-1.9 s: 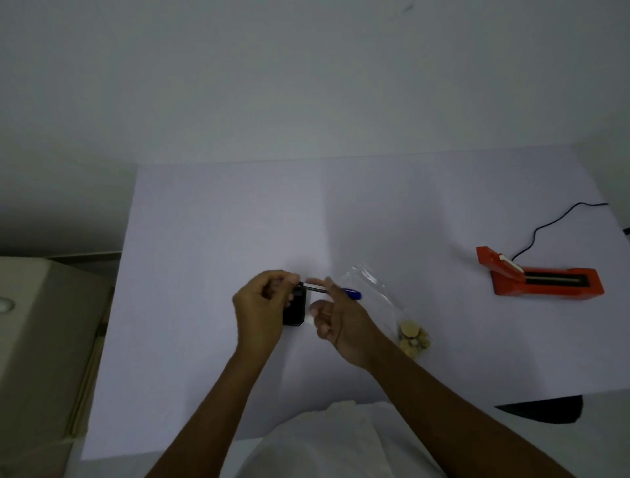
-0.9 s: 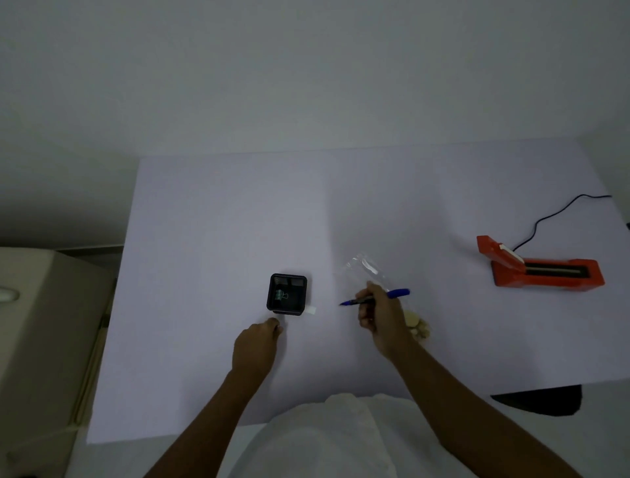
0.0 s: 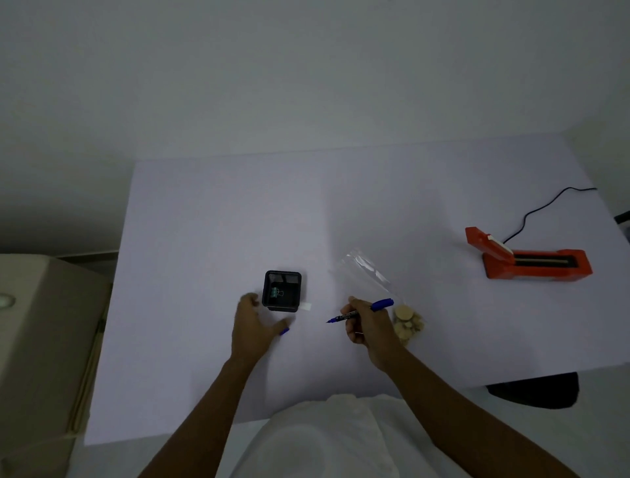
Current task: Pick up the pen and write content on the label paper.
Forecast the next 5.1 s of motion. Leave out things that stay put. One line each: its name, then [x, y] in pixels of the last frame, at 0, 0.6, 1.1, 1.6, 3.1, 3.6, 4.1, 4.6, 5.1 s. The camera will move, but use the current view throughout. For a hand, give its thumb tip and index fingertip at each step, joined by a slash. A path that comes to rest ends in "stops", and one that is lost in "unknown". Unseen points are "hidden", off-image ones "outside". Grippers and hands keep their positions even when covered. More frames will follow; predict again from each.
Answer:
blue marker pen: [360, 311] [363, 315] [362, 313] [358, 306] [335, 287] [328, 291] [320, 290] [318, 298] [317, 299]
black mesh pen holder: [282, 291] [276, 286] [268, 278] [257, 278] stops
small white label: [305, 306] [305, 306] [305, 306] hidden [317, 276] [311, 286] hidden hidden hidden
left hand: [292, 320]/[260, 297] [273, 299]/[266, 270] [275, 301]/[256, 262] [314, 293]/[306, 282] [313, 289]/[312, 289] [323, 302]/[323, 300] [308, 298]/[314, 303] [306, 303]/[309, 307] [302, 303]/[304, 312]
right hand: [350, 301]/[342, 314] [352, 304]/[344, 318] [350, 303]/[342, 316] [348, 296]/[340, 308] [321, 289]/[322, 278] [320, 285]/[318, 282] [309, 277]/[310, 275] [307, 286]/[305, 298] [303, 288]/[301, 294]

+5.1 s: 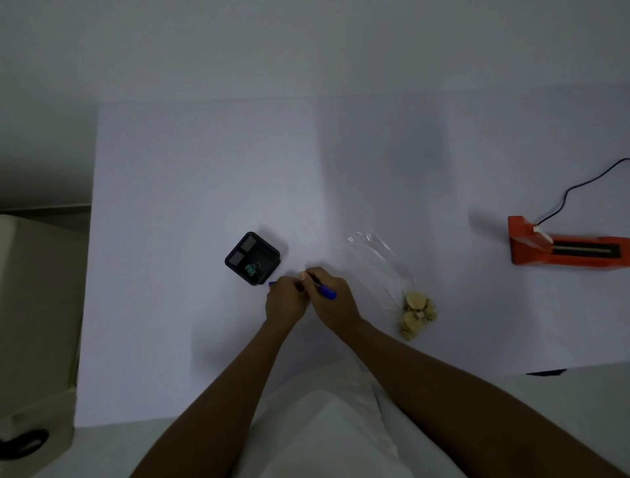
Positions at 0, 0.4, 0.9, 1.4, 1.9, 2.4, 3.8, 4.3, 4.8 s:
right hand: [306, 276]/[304, 281] [307, 276]/[306, 286] [307, 283]/[307, 296] [313, 282]/[314, 297] [313, 280]/[314, 296] [318, 280]/[320, 295] stops

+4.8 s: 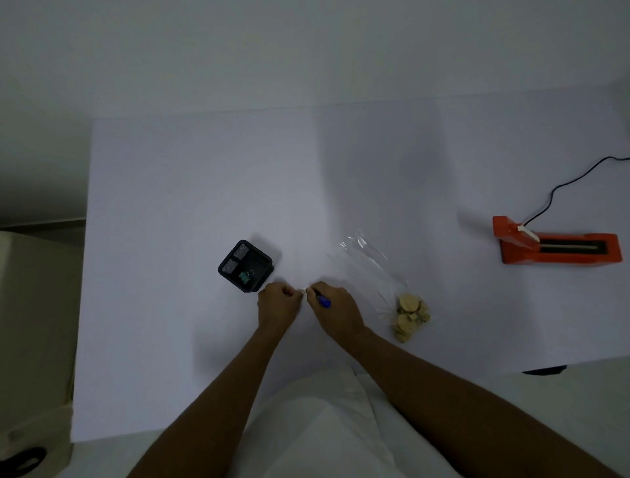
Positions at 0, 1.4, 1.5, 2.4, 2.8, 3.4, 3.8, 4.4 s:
blue marker pen: [321, 298] [317, 299] [317, 299] [318, 298] [321, 295] [324, 296] [329, 299] [337, 308]
small blue pen cap: hidden hidden hidden hidden hidden [268, 290] [266, 296] [262, 305]
left hand: [300, 291]/[300, 302] [301, 290]/[298, 300] [301, 291]/[298, 300] [300, 291]/[299, 299] [298, 293]/[299, 299] [303, 293]/[301, 307] [273, 304]/[269, 293] [268, 299]/[249, 304]
right hand: [310, 289]/[315, 302] [308, 293]/[312, 306] [308, 293]/[312, 307] [310, 292]/[313, 306] [315, 292]/[320, 307] [306, 290]/[307, 295] [311, 292]/[312, 299] [317, 301]/[318, 309]

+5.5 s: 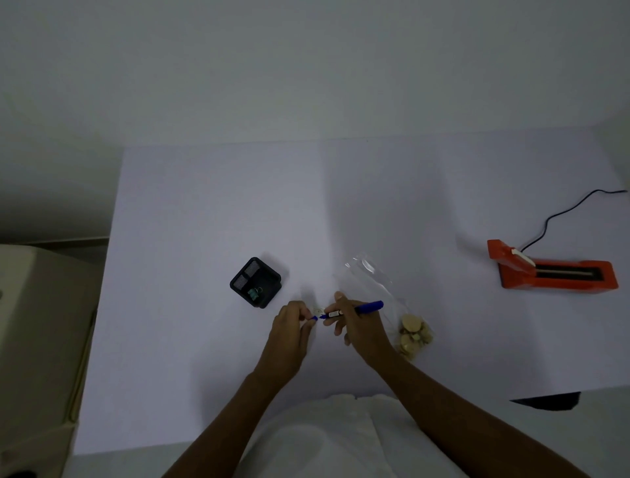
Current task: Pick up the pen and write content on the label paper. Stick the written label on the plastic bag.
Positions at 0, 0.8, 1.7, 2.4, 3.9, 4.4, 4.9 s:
blue marker pen: [350, 311] [359, 301] [263, 267] [255, 195] stops
small blue pen cap: [314, 317] [324, 307] hidden hidden hidden hidden hidden
black mesh pen holder: [256, 282] [256, 282] [256, 282] [254, 278] [261, 204] stops
left hand: [311, 318]/[313, 320] [323, 308]/[327, 310] [243, 263]/[248, 271] [257, 288]/[256, 301] [316, 318]/[313, 301] [313, 316]/[317, 311] [306, 306]/[312, 304]
right hand: [341, 293]/[328, 314] [350, 284]/[333, 307] [328, 251]/[319, 268] [275, 272]/[271, 276] [335, 310]/[329, 301] [334, 324]/[331, 311] [323, 319]/[320, 321]

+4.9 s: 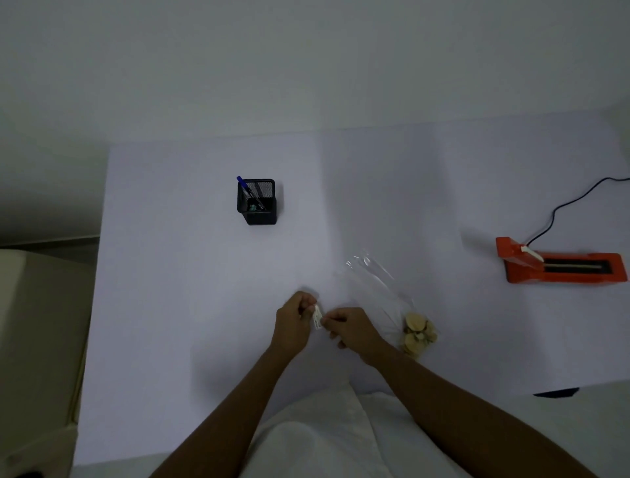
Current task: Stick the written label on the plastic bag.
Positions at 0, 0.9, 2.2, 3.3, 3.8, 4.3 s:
small white label: [317, 316] [317, 320] [306, 315] [406, 316] [395, 306] [393, 300]
left hand: [307, 308]/[313, 306] [309, 317]/[315, 318] [312, 313]/[317, 307] [388, 319]/[396, 319] [379, 314]/[380, 311] [385, 303]/[380, 312]
right hand: [324, 321]/[321, 323] [318, 313]/[319, 325] [310, 310]/[305, 303] [402, 313]/[403, 315] [392, 302]/[390, 298] [390, 296]/[392, 293]

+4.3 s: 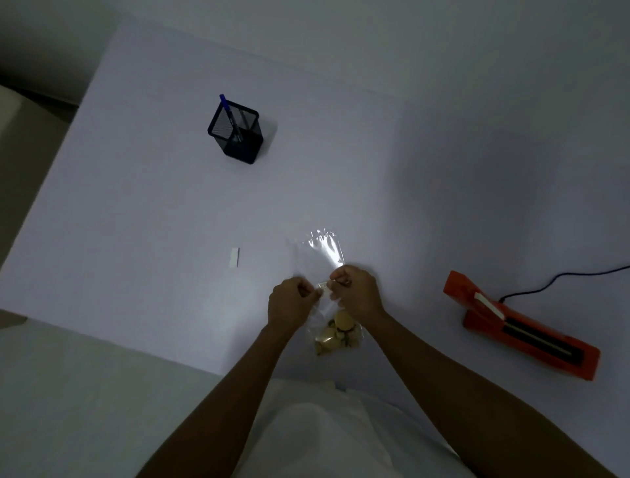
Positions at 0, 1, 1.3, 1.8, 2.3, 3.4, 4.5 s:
small white label: [323, 288] [326, 288] [328, 288] [326, 288] [327, 288] [354, 194] [357, 178]
clear plastic bag of wooden discs: [327, 295] [327, 294] [328, 294] [328, 294] [327, 295] [353, 202] [354, 190]
left hand: [321, 289]/[313, 295] [321, 285]/[311, 293] [321, 285]/[310, 294] [314, 287]/[308, 295] [317, 290]/[308, 294] [319, 220]/[325, 219] [423, 302]/[417, 280]
right hand: [330, 285]/[332, 282] [332, 284]/[352, 284] [335, 280]/[353, 283] [335, 284]/[349, 281] [336, 283]/[348, 282] [362, 243]/[364, 243] [471, 355]/[474, 346]

